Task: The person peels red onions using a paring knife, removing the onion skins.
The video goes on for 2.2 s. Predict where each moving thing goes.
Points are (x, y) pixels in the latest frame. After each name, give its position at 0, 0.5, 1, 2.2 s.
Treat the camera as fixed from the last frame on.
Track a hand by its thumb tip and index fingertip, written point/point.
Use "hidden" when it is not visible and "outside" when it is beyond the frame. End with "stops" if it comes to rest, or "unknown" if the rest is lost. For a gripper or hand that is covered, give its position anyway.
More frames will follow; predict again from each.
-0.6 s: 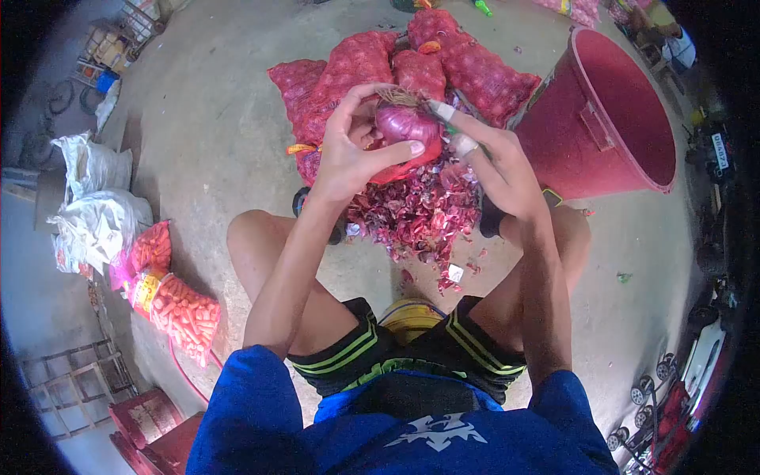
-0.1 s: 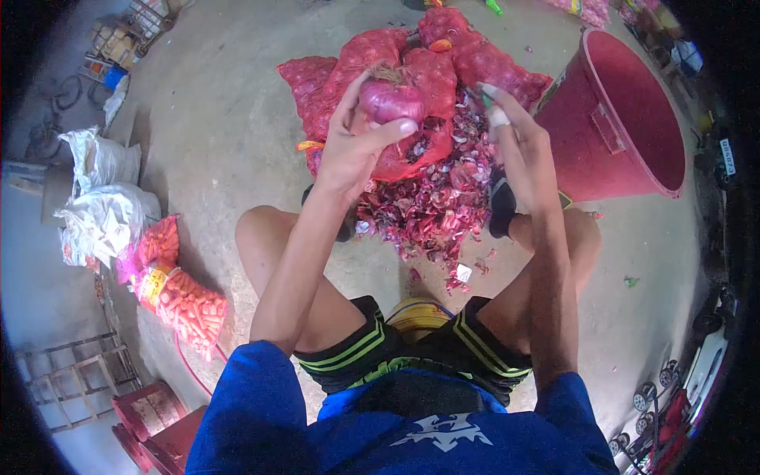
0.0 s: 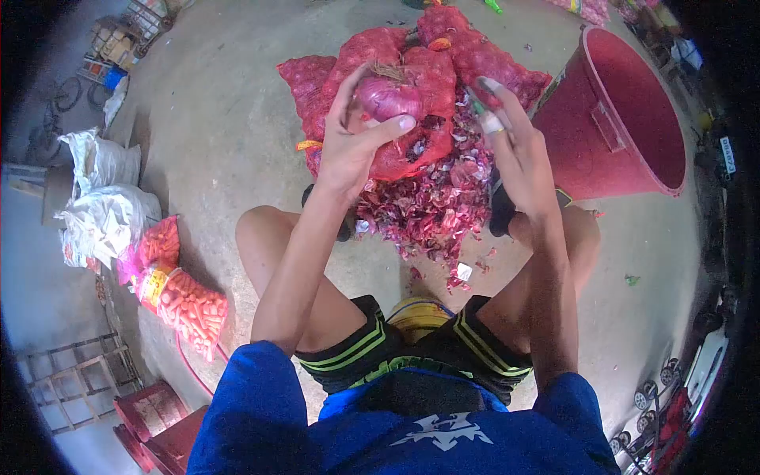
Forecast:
large red onion: (388, 97) (398, 107) (398, 115) (408, 105)
green-handled paring knife: (479, 107) (438, 128) (439, 129) (480, 102)
left hand: (410, 123)/(375, 65) (423, 139)/(387, 73) (411, 147)/(389, 79) (410, 127)/(398, 75)
right hand: (486, 122)/(486, 83) (454, 148)/(457, 94) (451, 145)/(448, 94) (484, 108)/(475, 75)

